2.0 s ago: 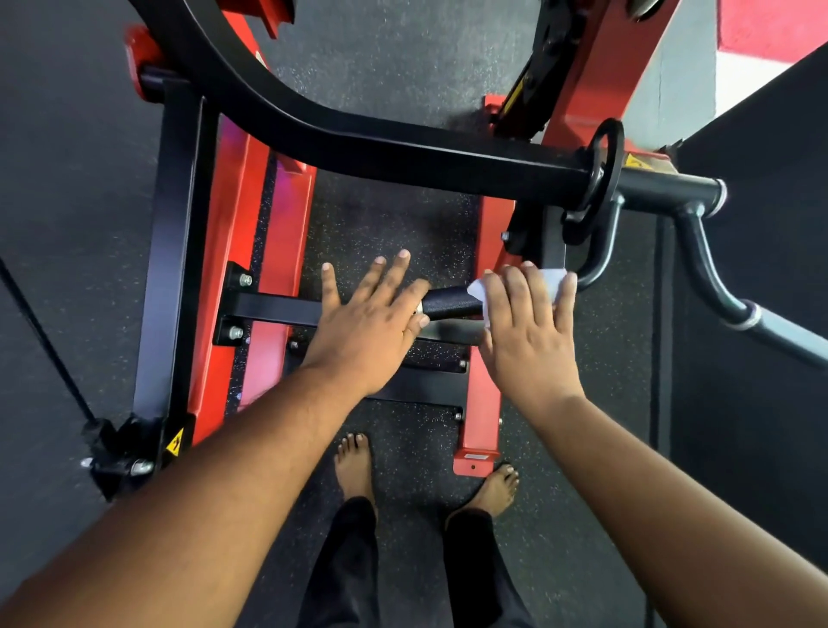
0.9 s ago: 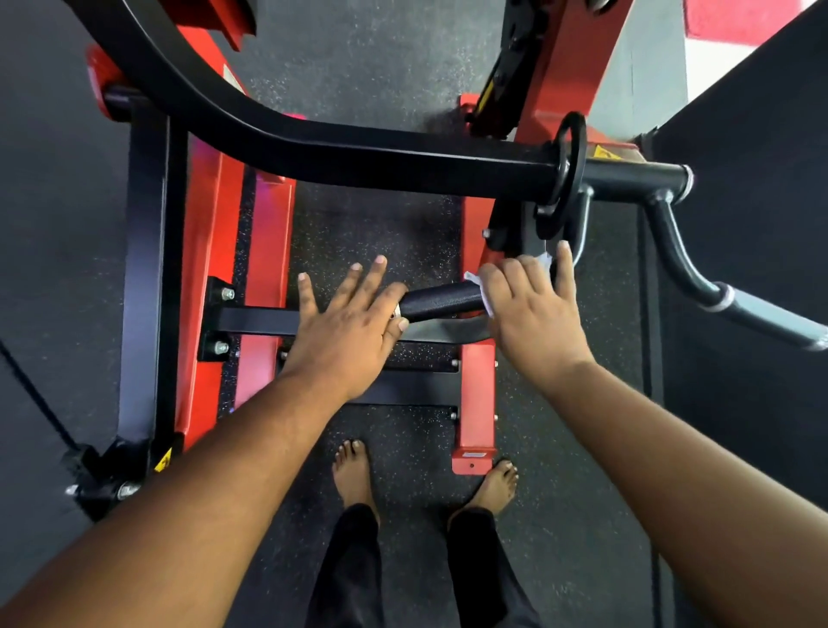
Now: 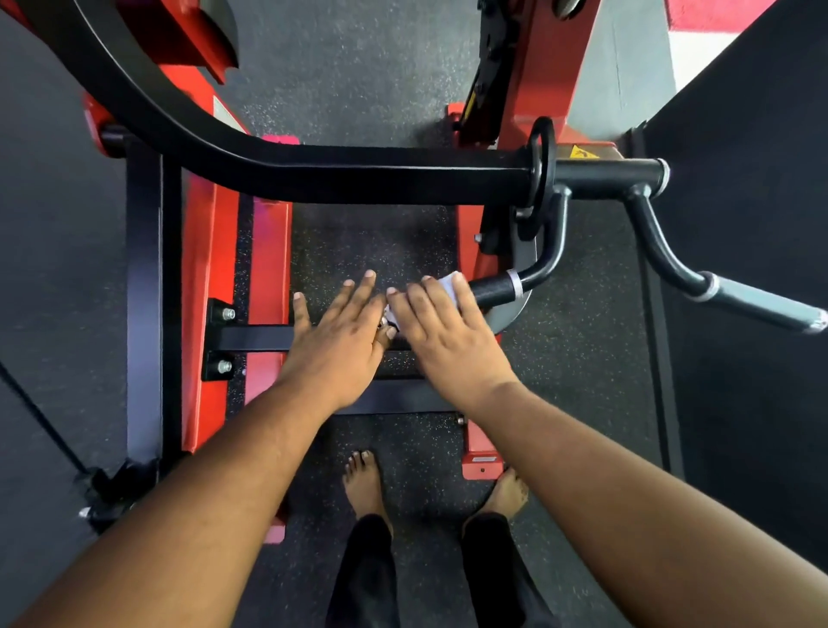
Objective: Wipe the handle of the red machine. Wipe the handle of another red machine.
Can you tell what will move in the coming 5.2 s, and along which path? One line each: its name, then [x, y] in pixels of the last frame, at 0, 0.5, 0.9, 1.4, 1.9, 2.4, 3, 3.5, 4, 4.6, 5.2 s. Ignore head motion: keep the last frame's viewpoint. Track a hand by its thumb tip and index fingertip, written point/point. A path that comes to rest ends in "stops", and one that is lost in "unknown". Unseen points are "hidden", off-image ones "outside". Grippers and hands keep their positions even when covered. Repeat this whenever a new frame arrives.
white cleaning wipe: [437, 290] [406, 304] [423, 321] [444, 343] [503, 311] [475, 307] [487, 264] [395, 323] outside hidden hidden
left hand: [386, 327]/[379, 285] [383, 328]/[375, 284] [350, 337]/[337, 289] [386, 330]/[380, 277] [391, 323]/[393, 291] [388, 321]/[389, 288] [388, 322]/[389, 284] [365, 352]/[346, 295] outside unknown
right hand: [428, 332]/[408, 282] [423, 329]/[406, 282] [376, 328]/[372, 297] [479, 377]/[436, 334] [552, 278]/[509, 267] [508, 257]/[476, 269] [504, 310]/[491, 254] [431, 356]/[394, 309] outside unknown

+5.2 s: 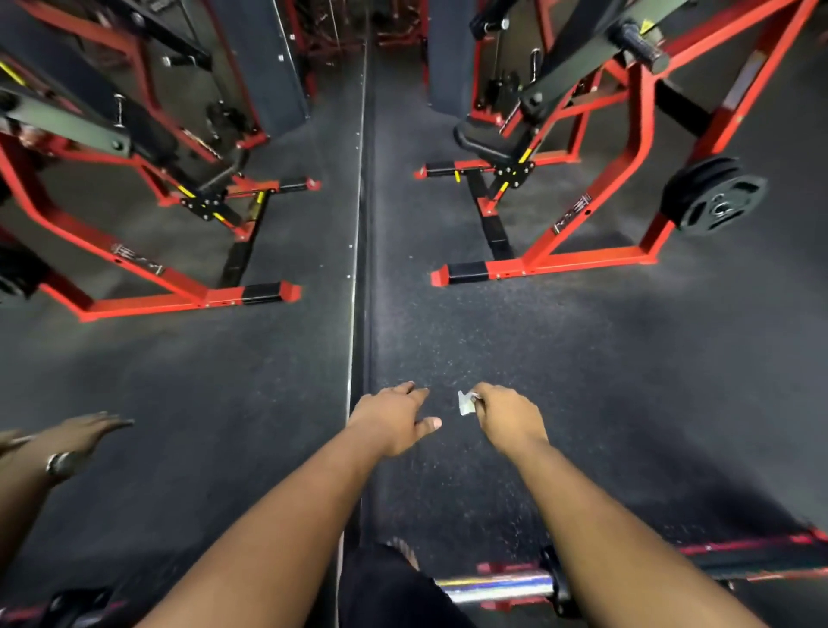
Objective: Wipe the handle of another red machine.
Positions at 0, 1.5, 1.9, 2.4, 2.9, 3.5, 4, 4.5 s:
white cleaning wipe: [467, 403] [487, 129] [492, 98] [491, 78] [522, 48] [547, 56] [536, 65] [538, 67]
left hand: [439, 419]/[425, 383] [464, 132]/[467, 126] [475, 99]/[477, 93] [478, 78]/[485, 75] [502, 53]/[515, 48] [530, 59]/[545, 58] stops
right hand: [483, 396]/[478, 398] [492, 126]/[492, 131] [495, 93]/[496, 99] [495, 75]/[495, 79] [525, 47]/[523, 48] [546, 58]/[547, 59] [527, 69]/[536, 64] [526, 73]/[540, 66]

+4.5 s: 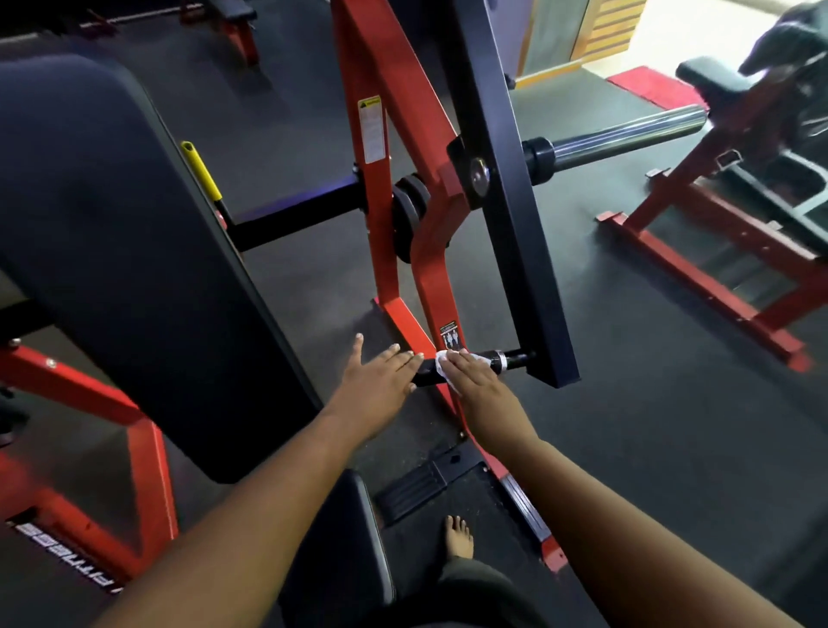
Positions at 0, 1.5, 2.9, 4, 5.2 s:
white cleaning wipe: [449, 363] [469, 361] [487, 328] [454, 396] [451, 374]
left hand: [412, 378]/[419, 344] [412, 380]/[419, 347] [412, 380]/[418, 346] [413, 384]/[420, 346] [422, 397]/[434, 349]
right hand: [467, 389]/[446, 356] [459, 381]/[439, 352] [494, 344]/[484, 327] [466, 406]/[460, 381] [464, 400]/[459, 364]

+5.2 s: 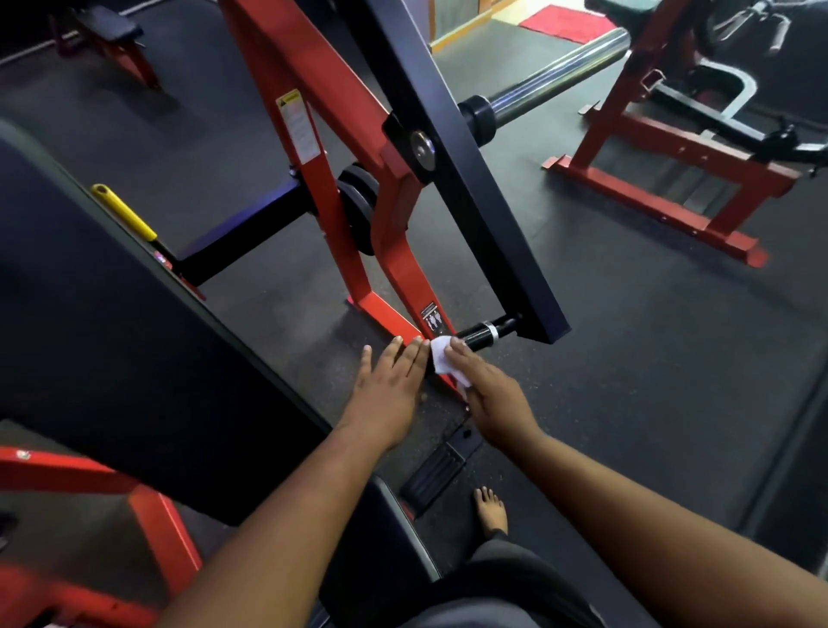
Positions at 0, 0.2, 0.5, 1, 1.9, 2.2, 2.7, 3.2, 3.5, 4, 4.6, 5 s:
white cleaning wipe: [445, 357] [463, 325] [428, 354] [422, 354] [432, 351] [423, 393] [445, 374] [467, 361] [418, 399] [445, 338] [452, 337] [470, 326]
left hand: [422, 388]/[422, 337] [426, 388]/[423, 336] [411, 374]/[396, 338] [404, 379]/[386, 347] [392, 381]/[379, 346] [391, 384]/[379, 340] [405, 378]/[403, 340] stops
right hand: [465, 380]/[451, 346] [485, 338]/[465, 315] [451, 371]/[426, 347] [431, 378]/[409, 364] [422, 371]/[398, 351] [444, 415]/[415, 395] [443, 366]/[438, 352] [461, 363]/[460, 351] [421, 394]/[403, 394] [447, 365]/[431, 338] [450, 367]/[434, 341] [470, 354]/[449, 330]

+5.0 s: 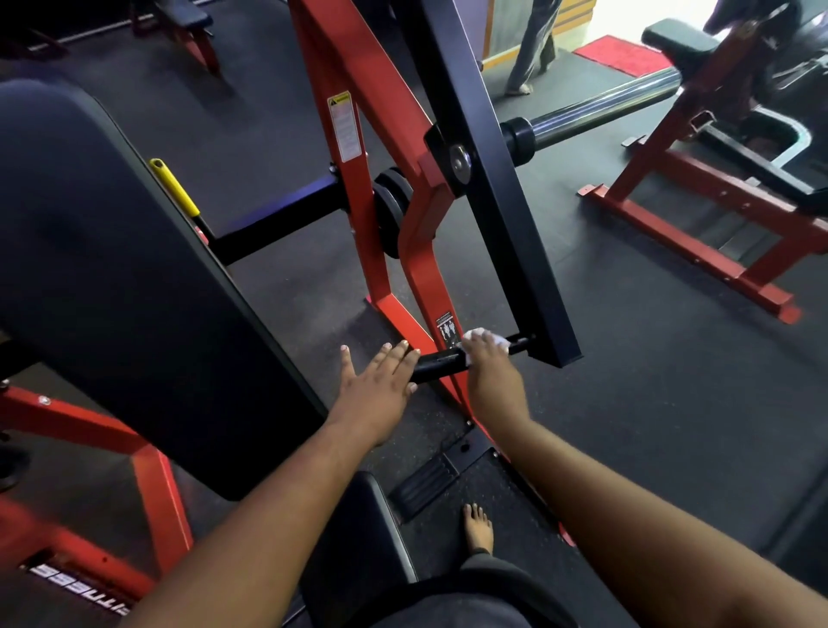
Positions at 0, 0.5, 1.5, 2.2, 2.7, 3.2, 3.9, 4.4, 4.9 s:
white cleaning wipe: [483, 339] [464, 342] [426, 380] [428, 342] [499, 335] [411, 377] [453, 357] [423, 358] [423, 359]
left hand: [411, 378]/[412, 342] [390, 384]/[389, 347] [393, 382]/[389, 349] [399, 381]/[391, 351] [399, 381]/[391, 348] [395, 382]/[392, 348] [405, 384]/[401, 343] [403, 382]/[397, 337] [405, 381]/[399, 336]
right hand: [478, 367]/[461, 340] [471, 365]/[454, 343] [445, 414]/[425, 382] [444, 376]/[423, 345] [503, 371]/[492, 344] [424, 413]/[406, 380] [465, 389]/[450, 359] [430, 376]/[408, 361] [428, 367]/[413, 363]

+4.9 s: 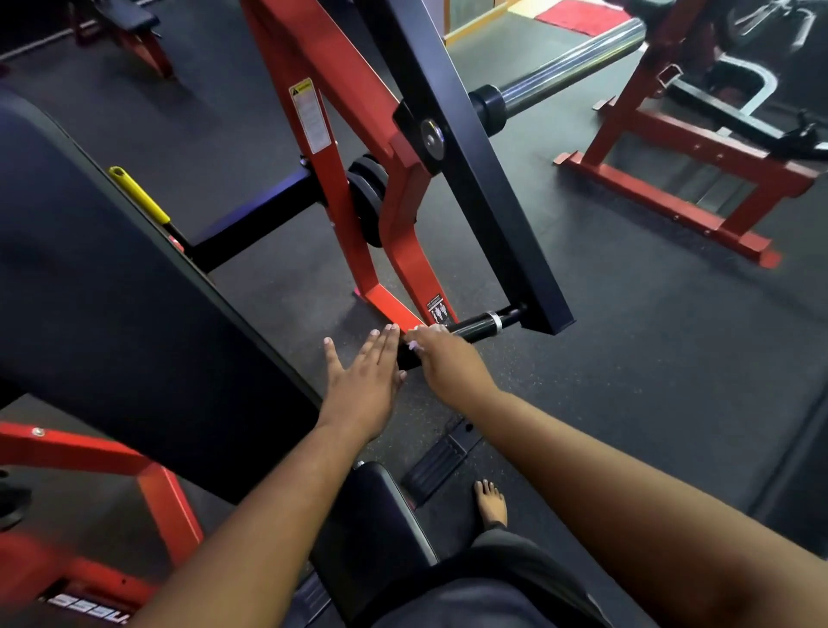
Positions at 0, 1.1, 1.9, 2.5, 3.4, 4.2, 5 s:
white cleaning wipe: [417, 342] [470, 374] [462, 314] [435, 338] [424, 376] [481, 341] [423, 357]
left hand: [401, 365]/[390, 322] [399, 361]/[399, 329] [400, 363]/[397, 326] [389, 367]/[388, 321] [402, 362]/[399, 331] [400, 364]/[395, 330] [401, 390]/[377, 339]
right hand: [423, 348]/[408, 347] [478, 362]/[460, 362] [464, 345]/[460, 311] [457, 373]/[442, 340] [421, 374]/[415, 365] [494, 338]/[479, 325] [438, 359]/[422, 349]

